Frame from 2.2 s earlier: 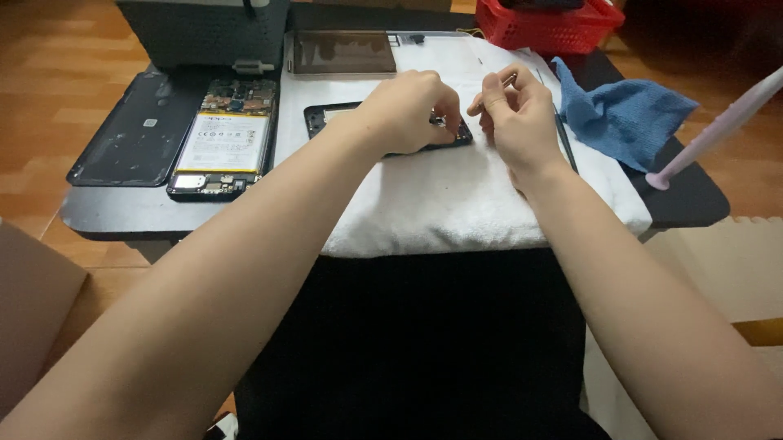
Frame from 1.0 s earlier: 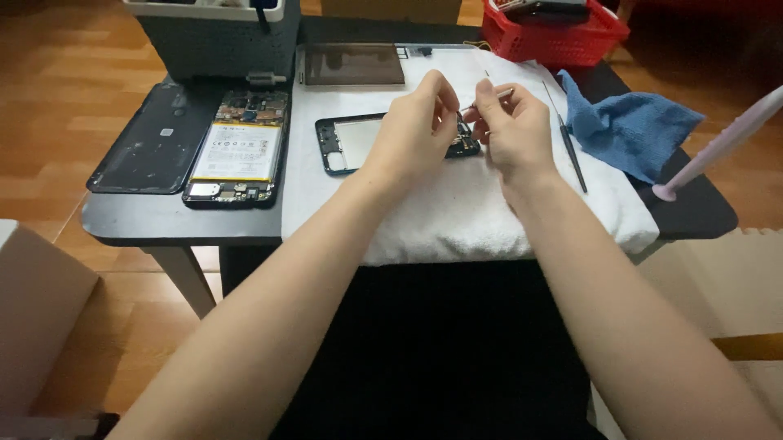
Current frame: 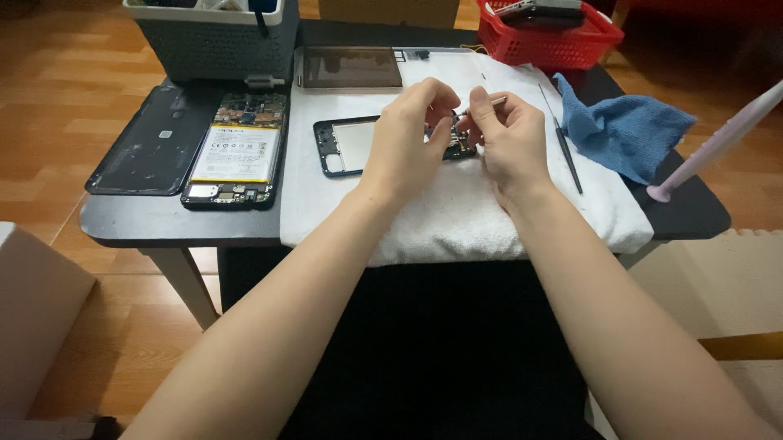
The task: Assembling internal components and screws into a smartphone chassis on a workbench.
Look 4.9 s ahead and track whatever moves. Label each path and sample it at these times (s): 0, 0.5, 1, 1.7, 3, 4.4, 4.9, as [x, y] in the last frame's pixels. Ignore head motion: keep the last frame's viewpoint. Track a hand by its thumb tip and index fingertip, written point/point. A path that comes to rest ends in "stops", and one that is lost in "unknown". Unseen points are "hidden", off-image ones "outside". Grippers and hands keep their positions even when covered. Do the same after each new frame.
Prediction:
black phone mid-frame chassis: [371, 142] [371, 142] [371, 142] [371, 142] [471, 181] [476, 176] [478, 175]
small silver screwdriver: [486, 105] [485, 106] [487, 104] [490, 103] [501, 83] [460, 110] [458, 111]
left hand: [442, 120]/[454, 110] [443, 121]/[452, 109] [449, 116]/[451, 109] [457, 118]/[451, 105] [420, 165]/[419, 144] [426, 142]/[431, 145] [430, 145]/[436, 149]
right hand: [472, 87]/[469, 111] [473, 87]/[472, 109] [472, 86]/[472, 107] [476, 86]/[479, 108] [497, 61]/[506, 82] [442, 111]/[453, 128] [441, 114]/[451, 129]

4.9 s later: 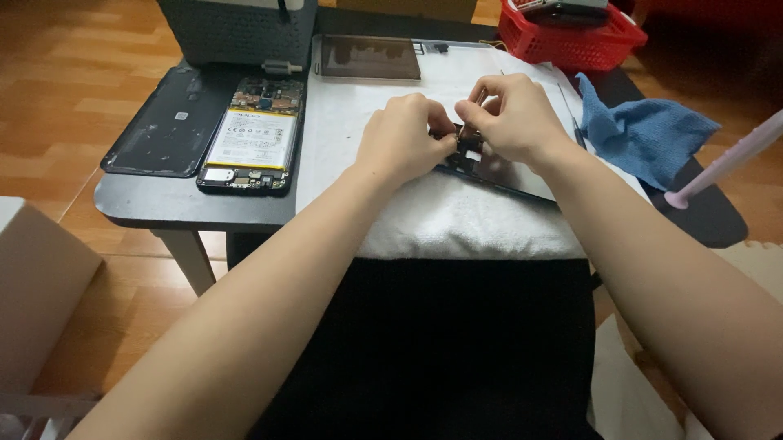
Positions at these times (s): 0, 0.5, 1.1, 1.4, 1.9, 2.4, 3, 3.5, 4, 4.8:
left hand: [447, 139]/[452, 143] [446, 138]/[448, 141] [445, 138]/[451, 140] [453, 142]/[447, 136] [453, 140]/[449, 133] [451, 139]/[455, 135] [452, 140]/[452, 135] [443, 126]/[448, 131] [430, 129]/[439, 121] [431, 127]/[441, 121]
right hand: [460, 106]/[469, 122] [460, 106]/[471, 122] [458, 106]/[470, 124] [455, 117]/[456, 126] [453, 114]/[468, 123] [456, 106]/[475, 139] [465, 124]/[471, 123] [450, 125]/[484, 142] [483, 123]/[467, 122] [446, 122]/[488, 140]

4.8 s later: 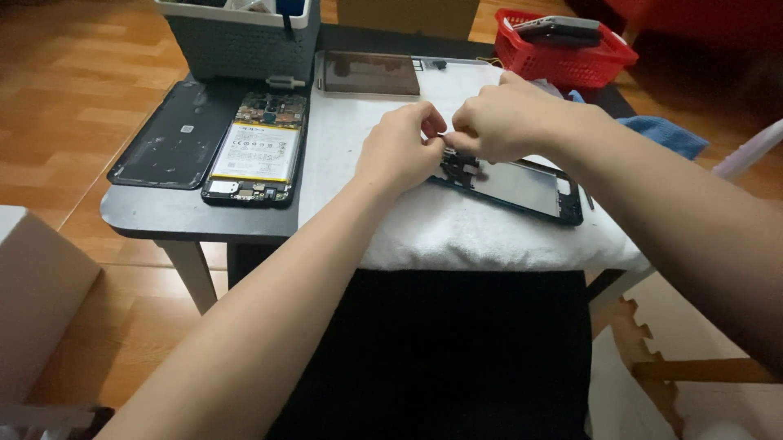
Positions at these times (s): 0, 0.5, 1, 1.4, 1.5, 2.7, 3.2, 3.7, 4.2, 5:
right hand: [447, 136]/[487, 154] [466, 137]/[470, 144] [450, 138]/[476, 146] [462, 141]/[479, 143] [458, 140]/[480, 145] [455, 142]/[466, 150] [454, 141]/[467, 146] [460, 138]/[468, 139] [471, 142]/[470, 143] [462, 144]/[473, 147]

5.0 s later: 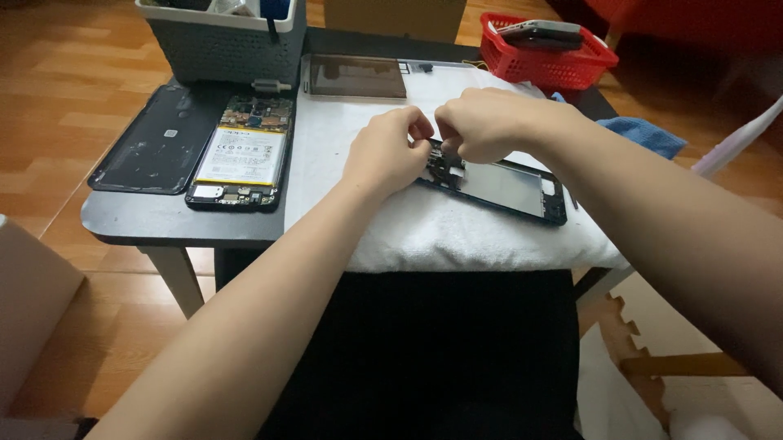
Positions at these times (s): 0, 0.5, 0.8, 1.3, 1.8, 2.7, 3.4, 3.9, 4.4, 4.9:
black phone mid-frame chassis: [486, 181] [486, 182] [487, 182] [486, 181] [486, 181] [486, 181] [486, 181] [486, 181] [469, 160] [448, 166]
left hand: [419, 144]/[430, 135] [421, 144]/[430, 134] [419, 144]/[430, 135] [418, 144]/[429, 135] [420, 144]/[429, 135] [420, 144]/[430, 135] [420, 144]/[430, 135] [413, 139]/[421, 131] [407, 115]/[408, 98] [423, 132]/[428, 135]
right hand: [448, 146]/[459, 149] [447, 150]/[454, 147] [443, 141]/[454, 140] [436, 139]/[444, 133] [445, 138]/[450, 136] [438, 135]/[458, 140] [437, 125]/[457, 142] [467, 150]/[487, 145] [489, 134]/[501, 132] [483, 134]/[490, 142]

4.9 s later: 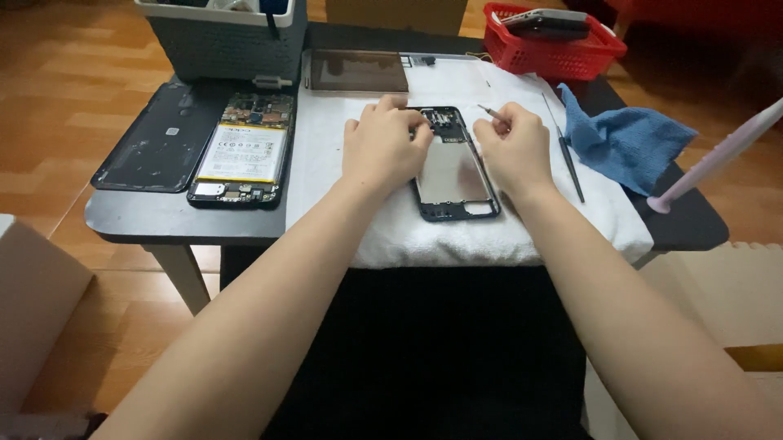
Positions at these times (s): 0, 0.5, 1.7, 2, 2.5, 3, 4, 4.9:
black phone mid-frame chassis: [449, 161] [451, 162] [451, 163] [449, 162] [448, 162] [449, 164] [434, 163] [431, 167]
small silver screwdriver: [499, 117] [503, 100] hidden hidden hidden hidden hidden hidden
left hand: [423, 128]/[428, 130] [422, 125]/[423, 124] [418, 130]/[418, 132] [414, 133]/[415, 135] [415, 135]/[418, 136] [415, 145]/[415, 135] [401, 130]/[410, 103] [402, 136]/[391, 95]
right hand: [484, 128]/[492, 136] [509, 85]/[493, 121] [496, 144]/[509, 132] [473, 131]/[472, 110] [464, 142]/[456, 139] [459, 140]/[455, 131] [466, 147]/[456, 133] [492, 91]/[482, 77]

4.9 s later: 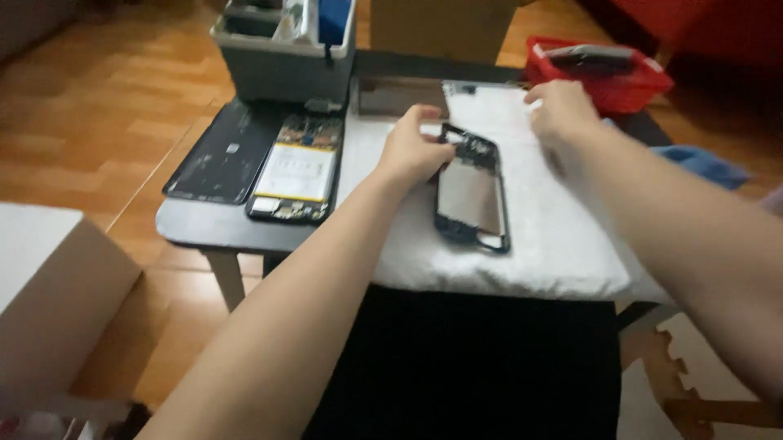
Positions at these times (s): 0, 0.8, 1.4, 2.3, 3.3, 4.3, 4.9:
black phone mid-frame chassis: [471, 186] [479, 179] [479, 175] [485, 165] stops
left hand: [446, 154]/[438, 114] [457, 141]/[455, 109] [458, 134]/[454, 106] [480, 140]/[472, 85] stops
right hand: [536, 114]/[526, 100] [548, 124]/[535, 121] [549, 117]/[547, 97] [515, 144]/[515, 142] [491, 169]/[490, 156] [496, 168]/[490, 163] [495, 165]/[496, 148]

